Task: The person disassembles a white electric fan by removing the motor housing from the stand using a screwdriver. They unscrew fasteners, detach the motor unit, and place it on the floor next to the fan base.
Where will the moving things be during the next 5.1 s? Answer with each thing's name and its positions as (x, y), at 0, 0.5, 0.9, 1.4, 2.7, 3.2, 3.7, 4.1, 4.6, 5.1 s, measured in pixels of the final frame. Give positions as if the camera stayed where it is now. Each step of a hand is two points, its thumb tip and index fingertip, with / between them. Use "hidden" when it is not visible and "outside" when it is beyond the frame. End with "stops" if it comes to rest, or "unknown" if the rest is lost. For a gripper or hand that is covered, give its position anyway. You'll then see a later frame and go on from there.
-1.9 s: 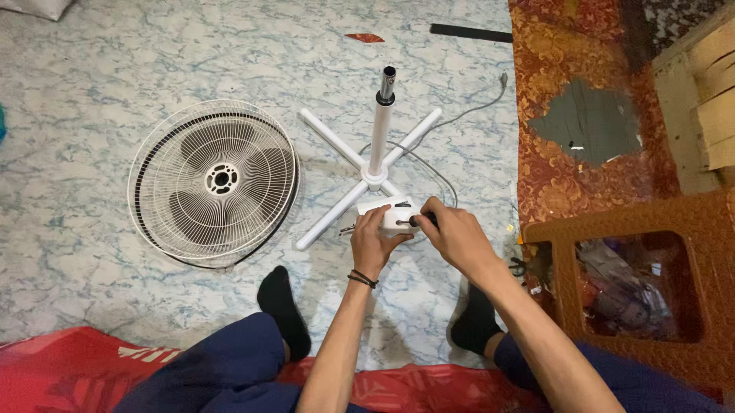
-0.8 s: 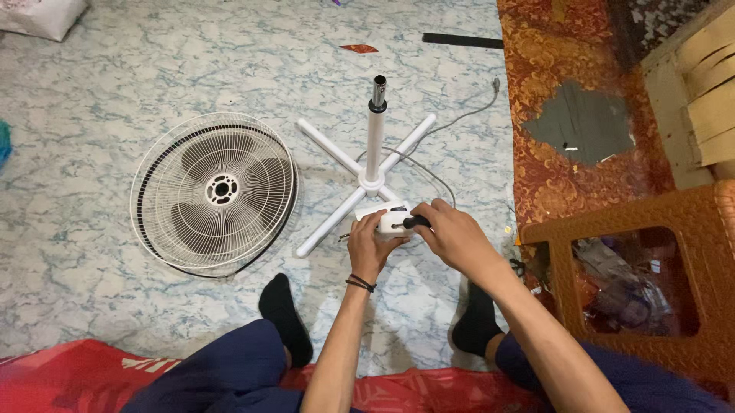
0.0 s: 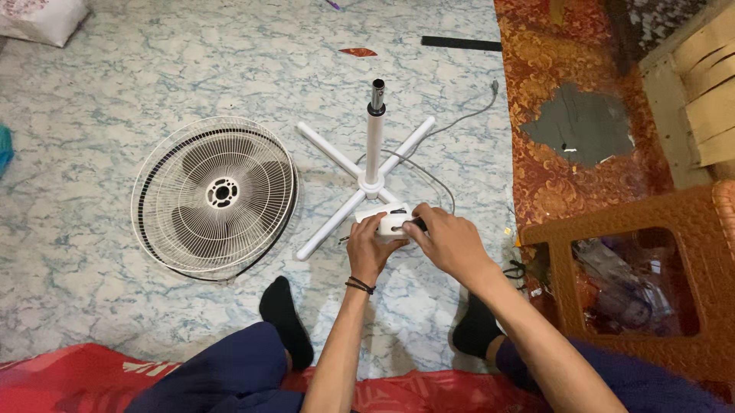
right hand: (408, 226)/(420, 217) (413, 227)/(422, 213) (410, 222)/(423, 222) (410, 226)/(421, 216) (406, 224)/(412, 213) stops

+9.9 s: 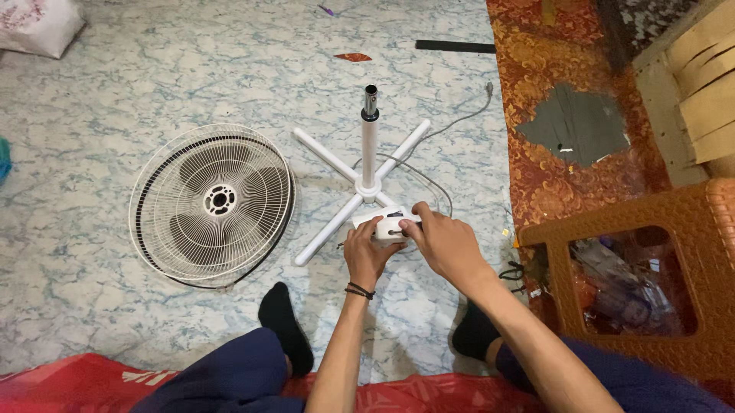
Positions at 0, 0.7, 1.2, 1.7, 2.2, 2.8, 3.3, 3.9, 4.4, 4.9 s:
right hand: (406, 227)/(418, 213) (409, 232)/(411, 213) (402, 230)/(409, 212) (406, 233)/(408, 220) (405, 225)/(410, 207) (405, 224)/(416, 215) (407, 229)/(414, 212) (404, 227)/(416, 210) (402, 229)/(413, 210) (405, 235)/(402, 215)

